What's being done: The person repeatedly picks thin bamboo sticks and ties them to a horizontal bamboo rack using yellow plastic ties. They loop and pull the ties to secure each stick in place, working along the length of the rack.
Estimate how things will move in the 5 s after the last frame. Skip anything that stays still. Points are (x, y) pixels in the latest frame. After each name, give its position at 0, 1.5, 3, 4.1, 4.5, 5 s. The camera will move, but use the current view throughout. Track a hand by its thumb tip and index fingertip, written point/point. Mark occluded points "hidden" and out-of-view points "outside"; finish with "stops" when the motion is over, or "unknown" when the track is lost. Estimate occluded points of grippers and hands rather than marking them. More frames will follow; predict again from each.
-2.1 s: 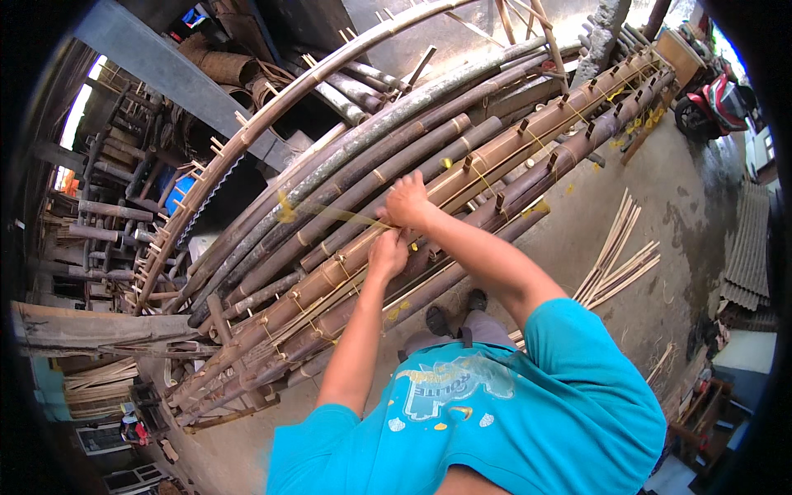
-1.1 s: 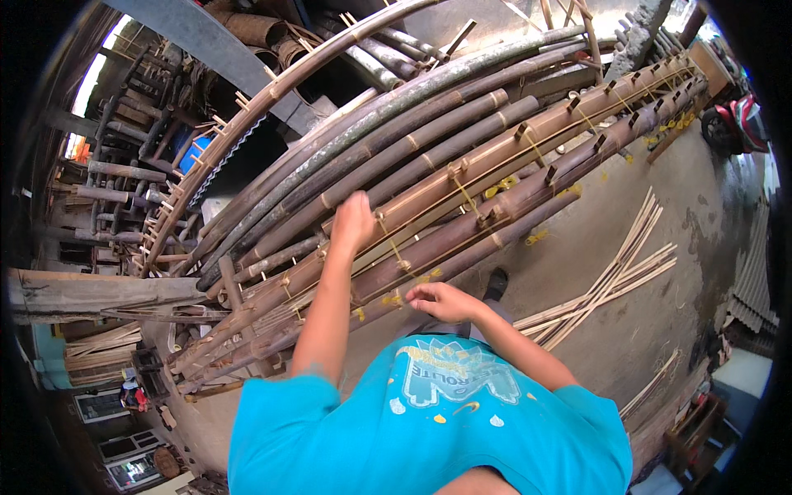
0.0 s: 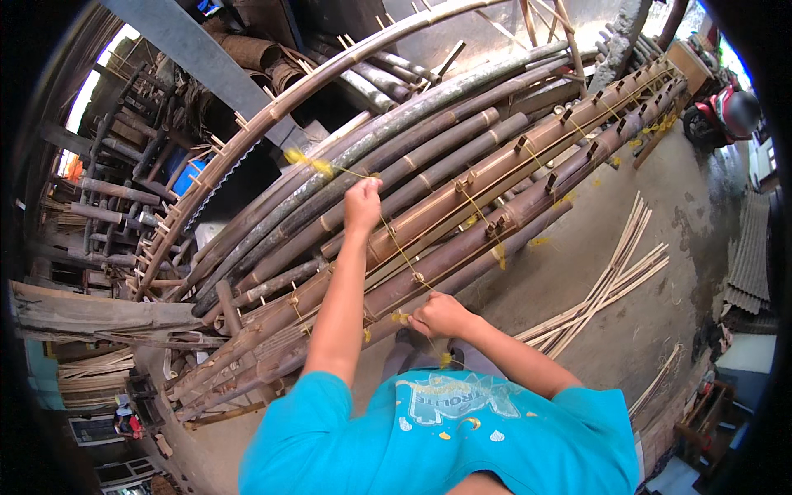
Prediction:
yellow plastic twine: (298, 314) (347, 293) (359, 289) hidden hidden hidden
yellow plastic twine: hidden hidden (313, 321) (309, 315) (351, 281) hidden
left hand: (376, 187)/(384, 190) (326, 243)/(335, 246) (316, 329)/(314, 321) (287, 257)/(294, 260) (304, 232)/(290, 231) (561, 294)/(555, 287)
right hand: (413, 320)/(426, 320) (352, 339)/(369, 346) (335, 360)/(331, 359) (317, 378)/(334, 379) (415, 343)/(406, 348) (539, 310)/(534, 312)

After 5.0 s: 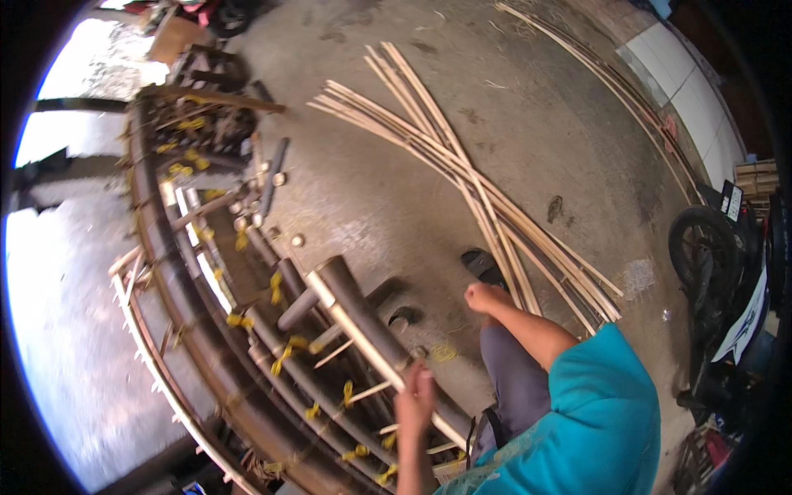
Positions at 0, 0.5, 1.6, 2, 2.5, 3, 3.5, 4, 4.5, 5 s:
thin split bamboo stick: (474, 177) (466, 154) (96, 266) (185, 290) (110, 215) (121, 181) (116, 181) (115, 179) (115, 182) (115, 192)
yellow plastic twine: hidden hidden hidden hidden hidden (127, 138) (127, 138) (124, 135) (89, 174) (128, 142)
left hand: (425, 381)/(418, 370) (517, 316)/(504, 300) (259, 419)/(272, 411) (305, 492)/(311, 491) (126, 212)/(125, 220) (139, 157)/(139, 159) (137, 152)/(139, 157) (139, 146)/(139, 150) (134, 147)/(141, 150) (128, 173)/(134, 176)
right hand: (467, 297)/(470, 299) (502, 191)/(506, 190) (131, 298)/(133, 296) (224, 373)/(236, 372) (183, 147)/(192, 155) (185, 93)/(191, 99) (150, 118)/(157, 122) (129, 119)/(128, 123) (104, 151)/(111, 143) (147, 116)/(157, 107)

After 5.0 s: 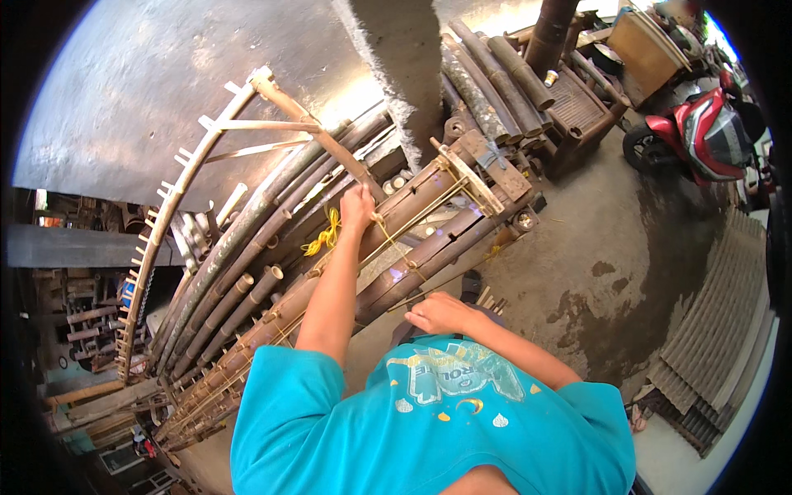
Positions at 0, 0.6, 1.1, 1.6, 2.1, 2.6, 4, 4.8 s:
thin split bamboo stick: (292, 327) (341, 284) (343, 282) (281, 315) (281, 315) (284, 318) (292, 322) (287, 329)
yellow plastic twine: (460, 186) (535, 228) (415, 155) (468, 193) (463, 193) (463, 193) hidden hidden
yellow plastic twine: hidden hidden hidden hidden (337, 291) (327, 271) (360, 245) (358, 245)
left hand: (364, 180)/(363, 182) (453, 199)/(450, 196) (453, 192)/(451, 193) (420, 130)/(422, 132) (320, 272)/(313, 262) (333, 281)/(338, 279) stops
right hand: (412, 317)/(426, 321) (523, 217)/(514, 218) (422, 157)/(434, 169) (476, 267)/(486, 272) (375, 327)/(371, 329) (293, 250)/(311, 248) (364, 221)/(371, 206) (392, 207)/(393, 196)

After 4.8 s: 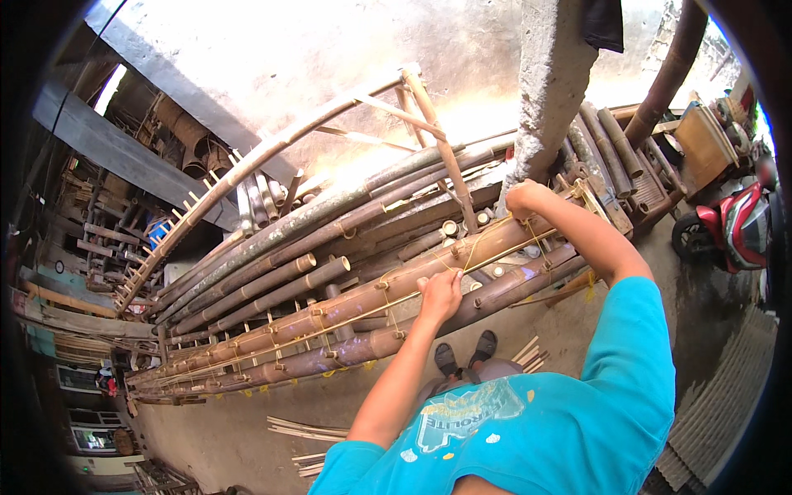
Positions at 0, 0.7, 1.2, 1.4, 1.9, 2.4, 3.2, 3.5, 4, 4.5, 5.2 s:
thin split bamboo stick: (353, 319) (354, 319) (358, 318) (356, 319) (363, 315) (366, 313) (313, 339) (317, 330) (322, 326) (322, 326) (288, 341)
yellow plastic twine: (474, 247) (469, 250) (471, 259) (477, 250) (487, 205) (471, 302) (391, 307) stops
yellow plastic twine: hidden hidden hidden hidden hidden (390, 301) (392, 332) (293, 273) (393, 319) (331, 331) (319, 335)
yellow plastic twine: hidden hidden hidden hidden hidden hidden hidden hidden (323, 332) (307, 328) (284, 323)
left hand: (459, 275)/(460, 274) (456, 275)/(458, 276) (458, 275)/(459, 276) (455, 275)/(456, 276) (455, 274)/(457, 274) (450, 257)/(454, 259) (385, 314)/(381, 303) (390, 299)/(390, 294) (385, 285)/(389, 286) (335, 278)/(335, 271) (327, 326)/(331, 321)
right hand: (516, 220)/(515, 212) (494, 220)/(500, 223) (486, 252)/(479, 245) (494, 235)/(496, 227) (485, 163)/(485, 176) (456, 333)/(462, 340) (389, 366)/(386, 362) (341, 268)/(353, 271) (384, 373)/(395, 377) (346, 383)/(345, 378) (294, 358)/(310, 363)

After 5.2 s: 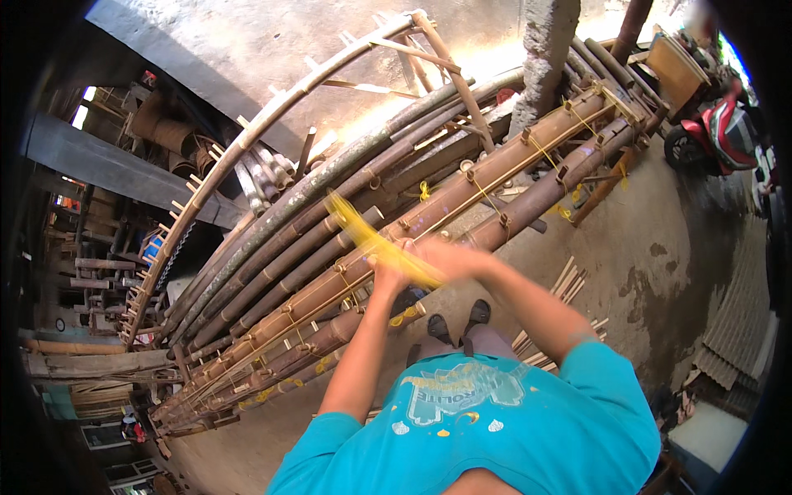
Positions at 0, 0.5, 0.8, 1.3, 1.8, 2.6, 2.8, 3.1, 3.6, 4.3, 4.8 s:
thin split bamboo stick: (359, 280) (372, 269) (372, 269) (319, 302) (345, 287) (325, 300) (319, 306) (328, 295) (326, 300) (301, 321) (287, 320)
yellow plastic twine: (371, 238) (416, 170) (361, 282) (361, 282) (361, 282) hidden hidden hidden hidden hidden hidden
yellow plastic twine: hidden hidden (296, 313) (287, 259) (354, 313) (359, 279) (359, 279) hidden hidden hidden hidden
yellow plastic twine: hidden hidden hidden hidden (294, 325) (294, 325) (323, 347) (244, 300) (295, 322) (284, 333) (284, 333)
yellow plastic twine: hidden hidden hidden hidden hidden hidden hidden hidden (255, 337) (298, 367) (288, 394)
left hand: (412, 243)/(412, 240) (397, 187)/(397, 190) (348, 270)/(347, 264) (353, 280)/(356, 276) (352, 283)/(354, 282) (290, 295)/(292, 290) (310, 317)/(304, 303) (308, 311)/(312, 305) (284, 267)/(294, 267) (275, 342)/(269, 332) (264, 335)/(268, 333)
right hand: (404, 267)/(418, 275) (420, 313)/(428, 306) (391, 309)/(385, 310) (311, 247)/(323, 257) (340, 358)/(359, 354) (321, 379)/(323, 377) (280, 335)/(281, 340) (278, 285)/(302, 273) (307, 370)/(322, 375) (242, 361)/(243, 368) (237, 367)/(254, 375)

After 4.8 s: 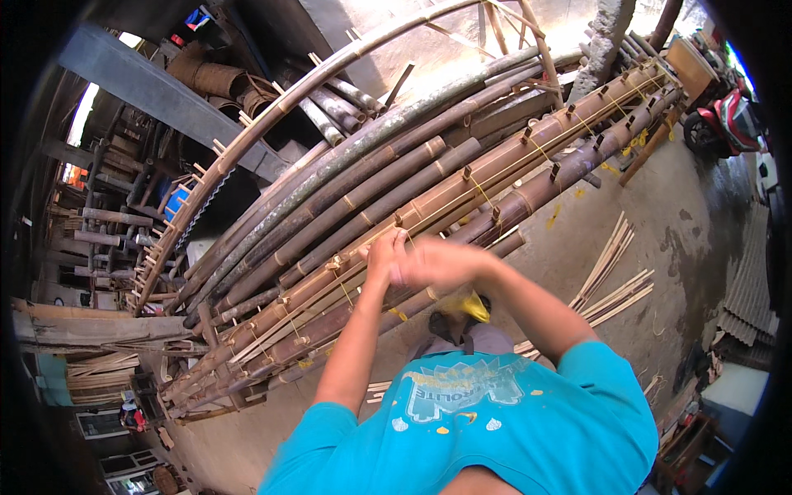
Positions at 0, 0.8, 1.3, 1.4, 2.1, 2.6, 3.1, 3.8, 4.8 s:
thin split bamboo stick: (445, 208) (409, 237) (408, 235) (406, 233) (399, 239) (367, 266) (349, 275) (284, 316) (284, 316)
yellow plastic twine: (344, 290) (344, 290) (334, 274) (276, 236) (347, 277) stops
yellow plastic twine: hidden (292, 319) (292, 319) (292, 319) (292, 319) (255, 266) (301, 324) (300, 314) (300, 314)
yellow plastic twine: (458, 297) (413, 237) (413, 237) (413, 237) (413, 237) (413, 237) (413, 237) hidden hidden
left hand: (404, 233)/(405, 234) (338, 271)/(334, 262) (345, 274)/(346, 268) (342, 276)/(345, 273) (310, 247)/(309, 240) (301, 308)/(301, 301) (294, 303)/(300, 304) (262, 326)/(264, 323) (244, 312)/(254, 313)
right hand: (396, 256)/(413, 273) (377, 321)/(371, 322) (317, 249)/(331, 251) (310, 268)/(322, 281) (351, 351)/(351, 339) (243, 304)/(256, 305) (300, 364)/(314, 366) (286, 359)/(281, 362) (274, 376)/(289, 382)

